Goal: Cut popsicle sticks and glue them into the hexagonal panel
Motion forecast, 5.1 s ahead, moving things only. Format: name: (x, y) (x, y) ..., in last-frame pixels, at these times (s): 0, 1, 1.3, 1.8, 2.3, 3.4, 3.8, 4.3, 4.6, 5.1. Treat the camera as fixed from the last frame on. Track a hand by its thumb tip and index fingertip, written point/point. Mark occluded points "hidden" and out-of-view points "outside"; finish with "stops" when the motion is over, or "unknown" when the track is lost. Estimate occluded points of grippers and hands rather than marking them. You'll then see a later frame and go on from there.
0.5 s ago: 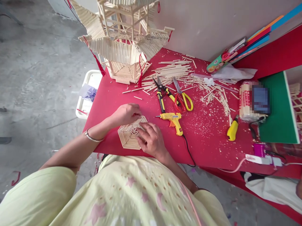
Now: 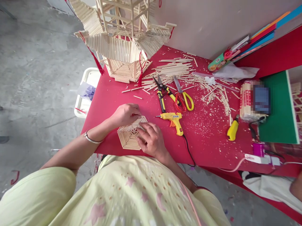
scissors with red and yellow handles: (182, 94) (182, 94) (182, 94) (182, 94) (182, 94) (182, 94) (182, 94) (194, 95) (199, 97) (199, 97)
black and yellow snips: (162, 92) (162, 92) (162, 92) (162, 92) (162, 92) (162, 92) (162, 92) (162, 92) (161, 90) (177, 87)
long thin wooden stick: (135, 89) (135, 89) (135, 89) (135, 89) (135, 89) (135, 89) (135, 89) (134, 89) (139, 86) (136, 96)
left hand: (140, 115)/(141, 119) (140, 116)/(141, 119) (140, 116)/(141, 119) (136, 114)/(140, 118) (131, 107)/(133, 108) (122, 126)/(122, 118) (129, 113)/(129, 110) (151, 90)/(149, 91) (151, 88)/(149, 89) (136, 99)/(138, 97)

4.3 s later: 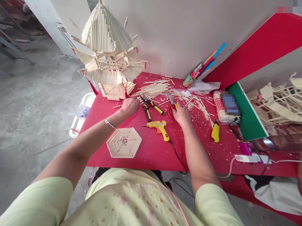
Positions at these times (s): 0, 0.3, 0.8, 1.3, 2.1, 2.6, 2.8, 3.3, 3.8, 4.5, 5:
black and yellow snips: (149, 105) (147, 105) (159, 101) stops
long thin wooden stick: (124, 105) (127, 102) (125, 110) (119, 129) (115, 125) (104, 115) (114, 121) (107, 128) (109, 129) stops
left hand: (137, 104)/(136, 106) (137, 103)/(136, 104) (123, 112)/(126, 111) (114, 131)/(117, 131) (110, 126)/(112, 126) (103, 119)/(106, 118) (103, 121)/(98, 112) (112, 127)/(116, 130) (114, 128)/(117, 130) stops
right hand: (171, 109)/(176, 103) (158, 111)/(156, 104) (166, 105)/(165, 98) (130, 124)/(130, 124) (135, 134)/(134, 129) (119, 131)/(118, 131) (127, 129)/(128, 131) (133, 132)/(134, 128) stops

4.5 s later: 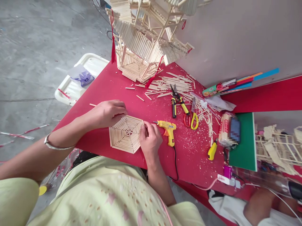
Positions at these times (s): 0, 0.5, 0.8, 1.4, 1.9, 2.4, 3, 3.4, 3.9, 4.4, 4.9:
scissors with red and yellow handles: (192, 115) (192, 115) (192, 115) (191, 111) (213, 115) (157, 112) (154, 117) (159, 120) (161, 118) stops
long thin wooden stick: (118, 112) (118, 112) (120, 111) (133, 107) (138, 100) (137, 98) (134, 98) (142, 102) (146, 103) (150, 101) (150, 104)
left hand: (124, 116)/(127, 118) (125, 115)/(127, 118) (125, 114)/(127, 113) (140, 111)/(138, 111) (154, 106)/(151, 101) (153, 104)/(150, 105) (152, 107)/(149, 108) (157, 111)/(152, 111) (158, 109)/(152, 113) (164, 106)/(158, 107) (165, 109)/(158, 108)
right hand: (144, 126)/(144, 122) (144, 126)/(143, 122) (147, 128)/(147, 123) (191, 120)/(196, 117) (204, 118)/(215, 115) (149, 125)/(161, 106) (144, 129)/(154, 108) (150, 128)/(156, 114) (153, 125)/(158, 114) (148, 124)/(161, 107) (148, 122)/(157, 108)

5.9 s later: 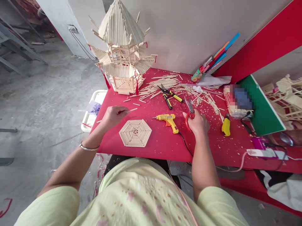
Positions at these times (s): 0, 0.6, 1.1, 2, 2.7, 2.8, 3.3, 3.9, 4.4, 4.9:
scissors with red and yellow handles: (192, 113) (182, 113) (182, 113) (182, 113) (182, 113) (182, 113) (182, 113) (182, 113) (187, 114) (188, 116)
long thin wooden stick: (120, 114) (121, 117) (146, 105) (133, 119) (133, 119) (133, 119) (134, 119) (133, 119) (130, 118) (128, 109)
left hand: (129, 112)/(129, 113) (127, 115)/(129, 116) (105, 104)/(110, 108) (125, 118)/(125, 120) (124, 118)/(124, 121) (124, 118)/(124, 121) (124, 118)/(123, 121) (125, 119)/(123, 121) (130, 124)/(121, 124) (130, 120)/(120, 121)
right hand: (185, 113)/(193, 111) (150, 119)/(148, 116) (161, 106)/(160, 106) (145, 122)/(144, 118) (144, 122)/(143, 118) (144, 122)/(142, 118) (144, 122)/(143, 119) (144, 122)/(143, 118) (190, 122)/(192, 115) (188, 125)/(193, 113)

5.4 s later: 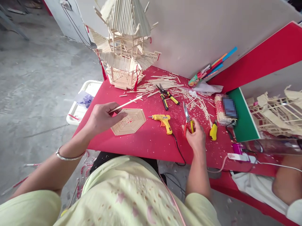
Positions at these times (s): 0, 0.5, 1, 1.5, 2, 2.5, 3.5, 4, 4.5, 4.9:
hexagonal stick panel: (129, 122) (130, 124) (135, 125) (135, 127) (134, 128) (134, 129) (128, 133) (129, 133) (132, 133) (136, 134)
scissors with red and yellow handles: (189, 121) (157, 143) (159, 145) (160, 147) (158, 146) (155, 145) (146, 143) (146, 143) (158, 144) (169, 144)
long thin wooden stick: (125, 104) (132, 112) (139, 128) (142, 134) (143, 137) (143, 142) (123, 146) (126, 147) (132, 149) (137, 147)
left hand: (125, 114)/(117, 116) (125, 117)/(121, 118) (125, 128)/(125, 128) (128, 132)/(127, 132) (132, 131)/(128, 134) (133, 133)/(128, 134) (132, 136)/(128, 111) (130, 136)/(130, 112) (129, 138)/(135, 113) (134, 139)/(140, 114)
right hand: (184, 125)/(193, 118) (160, 142)/(145, 145) (161, 142)/(147, 147) (161, 145)/(148, 149) (159, 145)/(148, 149) (161, 146)/(147, 158) (148, 142)/(142, 155) (146, 144)/(147, 156) unknown

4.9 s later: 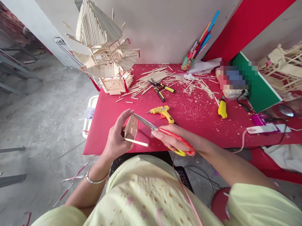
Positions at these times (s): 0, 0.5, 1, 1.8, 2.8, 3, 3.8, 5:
hexagonal stick panel: (131, 130) (131, 130) (131, 131) (131, 131) (131, 130) (129, 129) (132, 126) (136, 125)
scissors with red and yellow handles: (159, 131) (158, 135) (157, 133) (157, 134) (158, 134) (165, 132) (170, 121) (175, 122)
long thin wooden stick: (135, 142) (131, 136) (133, 142) (133, 143) (132, 142) (127, 137) (131, 119) (138, 120)
left hand: (132, 136)/(130, 111) (134, 132)/(125, 108) (134, 135)/(127, 110) (133, 135)/(128, 112) (133, 135)/(129, 112) (128, 133)/(130, 117) (126, 126)/(133, 119) (127, 126)/(136, 121)
right hand: (152, 132)/(168, 144) (153, 138)/(159, 146) (154, 134)/(150, 143) (156, 133)/(150, 142) (155, 134)/(153, 144) (158, 138)/(158, 135) (169, 123)/(169, 112) (182, 122)/(175, 115)

